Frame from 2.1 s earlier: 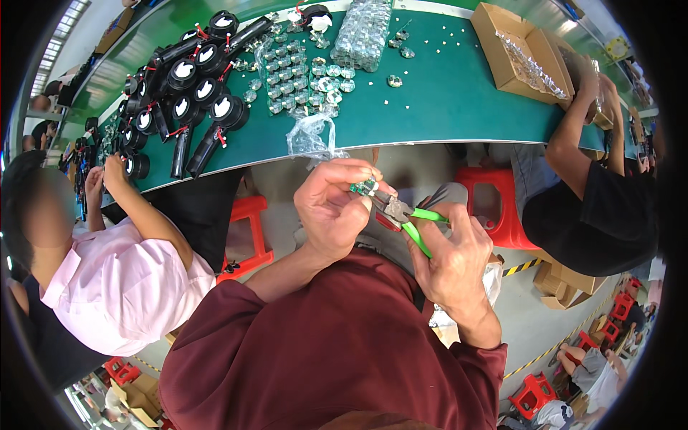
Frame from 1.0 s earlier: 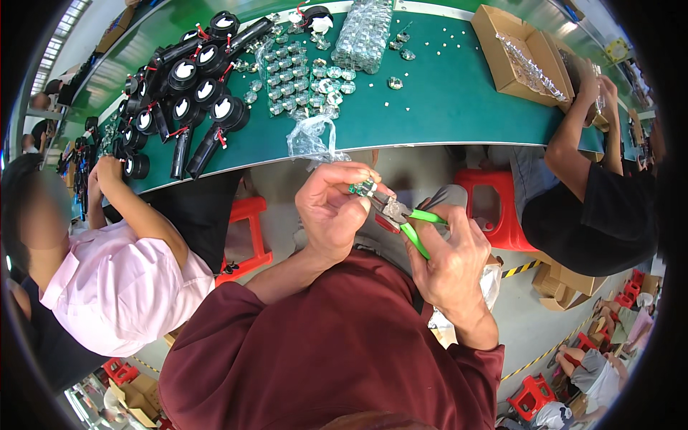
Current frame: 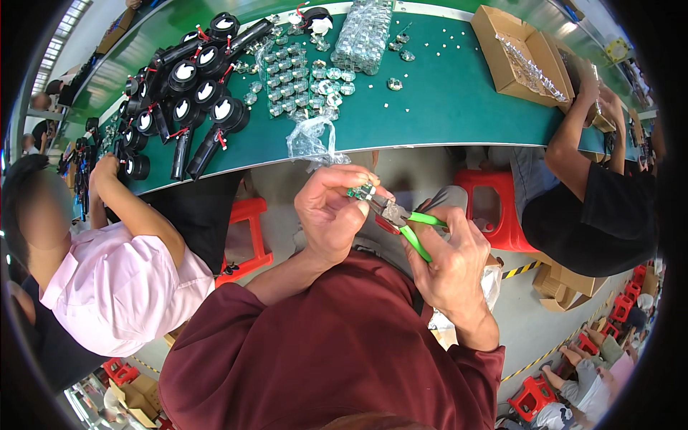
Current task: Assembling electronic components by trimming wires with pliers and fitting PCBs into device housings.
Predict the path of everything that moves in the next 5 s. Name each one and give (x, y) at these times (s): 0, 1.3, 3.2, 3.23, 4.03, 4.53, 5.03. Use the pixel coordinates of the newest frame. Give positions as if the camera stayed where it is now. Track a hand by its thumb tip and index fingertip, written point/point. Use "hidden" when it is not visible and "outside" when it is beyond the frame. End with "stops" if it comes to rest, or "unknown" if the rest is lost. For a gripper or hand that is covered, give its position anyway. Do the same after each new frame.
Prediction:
green-handled cutting pliers: (400, 217) (517, 192) (488, 65) (488, 67) (467, 57) (459, 58) (472, 81)
small round green circuit board: (360, 192) (339, 180) hidden hidden hidden hidden hidden
small round green circuit board: (394, 84) (394, 84) (394, 84) (394, 84) (394, 84) (391, 89) (399, 101)
left hand: (362, 205)/(361, 180) (341, 194)/(336, 160) (106, 127)/(102, 135) (105, 134)/(102, 141) (161, 52)/(158, 45) (397, 101)/(388, 79) (402, 113)/(400, 84)
right hand: (412, 240)/(416, 225) (487, 206)/(490, 188) (484, 68)/(487, 57) (484, 68)/(487, 58) (467, 75)/(471, 60) (465, 80)/(466, 61) (461, 89)/(462, 77)

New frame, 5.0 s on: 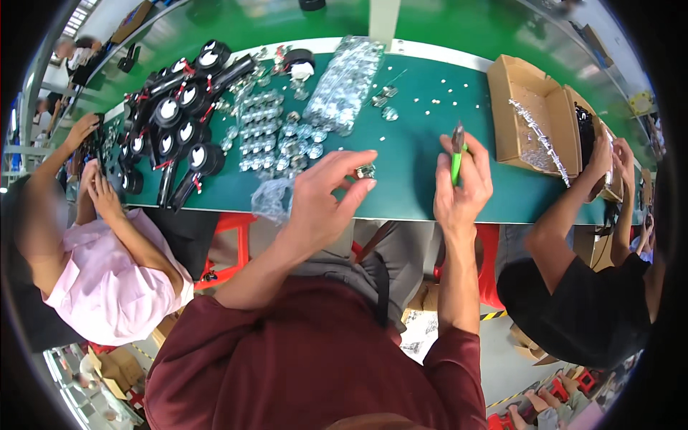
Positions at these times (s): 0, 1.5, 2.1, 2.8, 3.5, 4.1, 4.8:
green-handled cutting pliers: (457, 152) (365, 267) (377, 286) (394, 275) (403, 279) (371, 267) (358, 272)
small round green circuit board: (365, 171) (336, 265) (327, 261) (345, 268) (366, 258) (302, 233) (311, 251)
left hand: (367, 184)/(369, 153) (343, 281)/(344, 256) (328, 275)/(338, 247) (342, 280)/(349, 255) (354, 274)/(368, 246) (294, 248)/(299, 218) (305, 267)/(307, 236)
right hand: (443, 159)/(446, 147) (351, 285)/(355, 278) (351, 287)/(355, 278) (351, 288)/(355, 282) (365, 271)/(376, 264) (364, 281)/(371, 271) (371, 295)/(371, 278)

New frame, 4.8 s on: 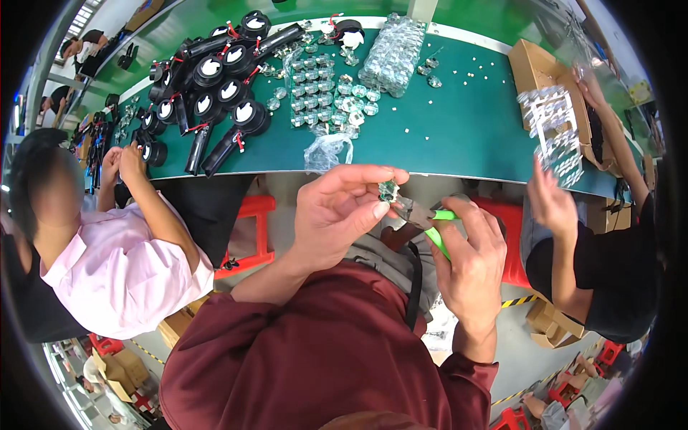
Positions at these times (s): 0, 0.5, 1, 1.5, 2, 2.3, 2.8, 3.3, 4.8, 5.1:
green-handled cutting pliers: (425, 220) (424, 219) (427, 218) (426, 221) (423, 223) (417, 224) (412, 225) (410, 228) (412, 221) (416, 224)
small round green circuit board: (387, 191) (388, 194) (389, 193) (390, 195) (388, 196) (383, 197) (377, 200) (374, 203) (373, 199) (379, 200)
left hand: (382, 208)/(387, 173) (380, 208)/(389, 177) (381, 208)/(387, 177) (383, 210)/(390, 180) (381, 211)/(388, 177) (382, 211)/(385, 181) (376, 211)/(382, 186) (373, 215)/(378, 188) stops
right hand: (437, 244)/(439, 223) (441, 242)/(442, 222) (448, 242)/(449, 223) (446, 246)/(448, 226) (434, 248)/(445, 233) (424, 246)/(437, 234) (416, 245)/(429, 236) (413, 248)/(428, 239) (412, 243)/(421, 228) (415, 244)/(423, 231)

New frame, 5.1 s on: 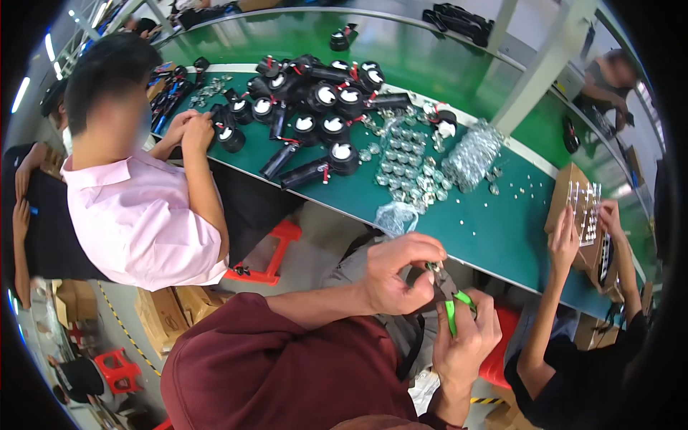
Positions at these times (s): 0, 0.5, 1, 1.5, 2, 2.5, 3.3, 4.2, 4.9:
green-handled cutting pliers: (448, 292) (440, 286) (488, 284) (534, 280) (524, 236) (522, 222) hidden hidden (529, 205)
small round green circuit board: (433, 266) (423, 260) (422, 260) (400, 236) (397, 229) (399, 212) hidden hidden hidden
left hand: (426, 269)/(437, 254) (422, 266)/(432, 248) (419, 266)/(431, 249) (396, 244)/(406, 224) (395, 239)/(396, 216) (400, 224)/(392, 201) (386, 185)/(376, 178) (390, 186)/(383, 178) (272, 84)/(261, 82)

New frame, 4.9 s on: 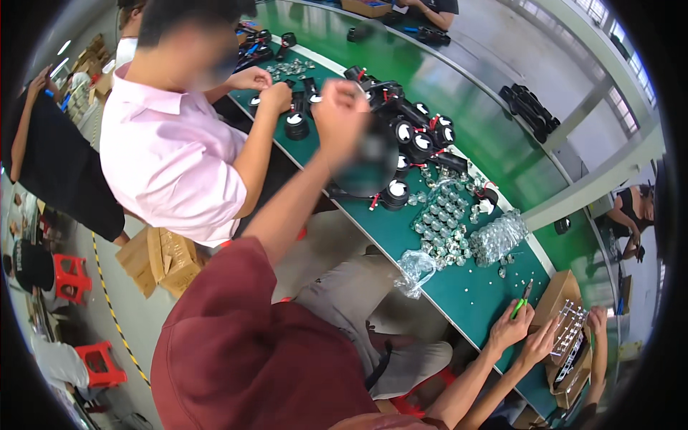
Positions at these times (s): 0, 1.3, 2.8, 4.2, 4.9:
green-handled cutting pliers: (522, 300) hidden (524, 290) (522, 293) (511, 281)
left hand: (366, 101)/(356, 94) (330, 54)/(327, 49) (460, 286)/(467, 271) (489, 287)/(500, 280) (487, 278)/(498, 280)
right hand: (518, 301)/(520, 303) (516, 295)/(525, 293) (521, 292)/(523, 295) (511, 304)/(521, 298) (502, 296)/(510, 291)

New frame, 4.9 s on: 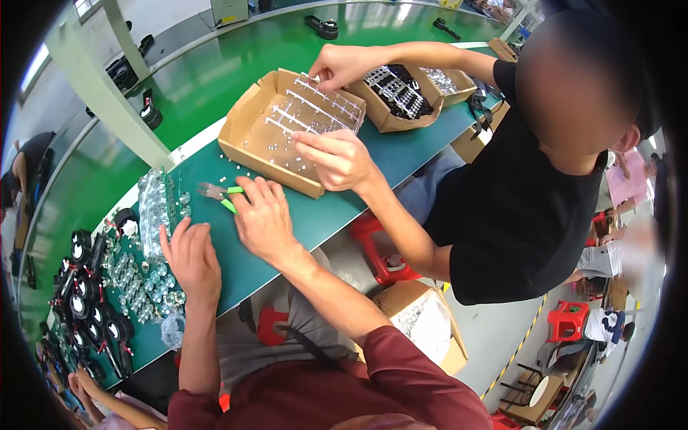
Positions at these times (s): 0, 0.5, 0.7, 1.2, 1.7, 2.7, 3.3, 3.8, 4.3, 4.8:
green-handled cutting pliers: (222, 195) (246, 202) (228, 262) (198, 320) (211, 326) (216, 308) (260, 252) (233, 296) (222, 315) (202, 315)
small round green circuit board: hidden (189, 258) (194, 287) (183, 339) (204, 346) (179, 349) (168, 342) (167, 342) (164, 334) (151, 339)
left hand: (205, 237)/(207, 225) (193, 268)/(180, 248) (197, 299)/(183, 278) (185, 349)/(174, 329) (203, 350)/(189, 340) (191, 353)/(174, 344) (174, 350)/(161, 333) (173, 351)/(160, 334) (169, 343)/(157, 327) (160, 350)/(147, 333)
right hand: (240, 211)/(237, 196) (240, 219)/(237, 208) (213, 280)/(209, 267) (190, 342)/(185, 329) (202, 344)/(201, 332) (217, 329)/(221, 330) (249, 269)/(250, 253) (227, 317)/(229, 305) (223, 335)/(216, 316) (208, 337)/(202, 317)

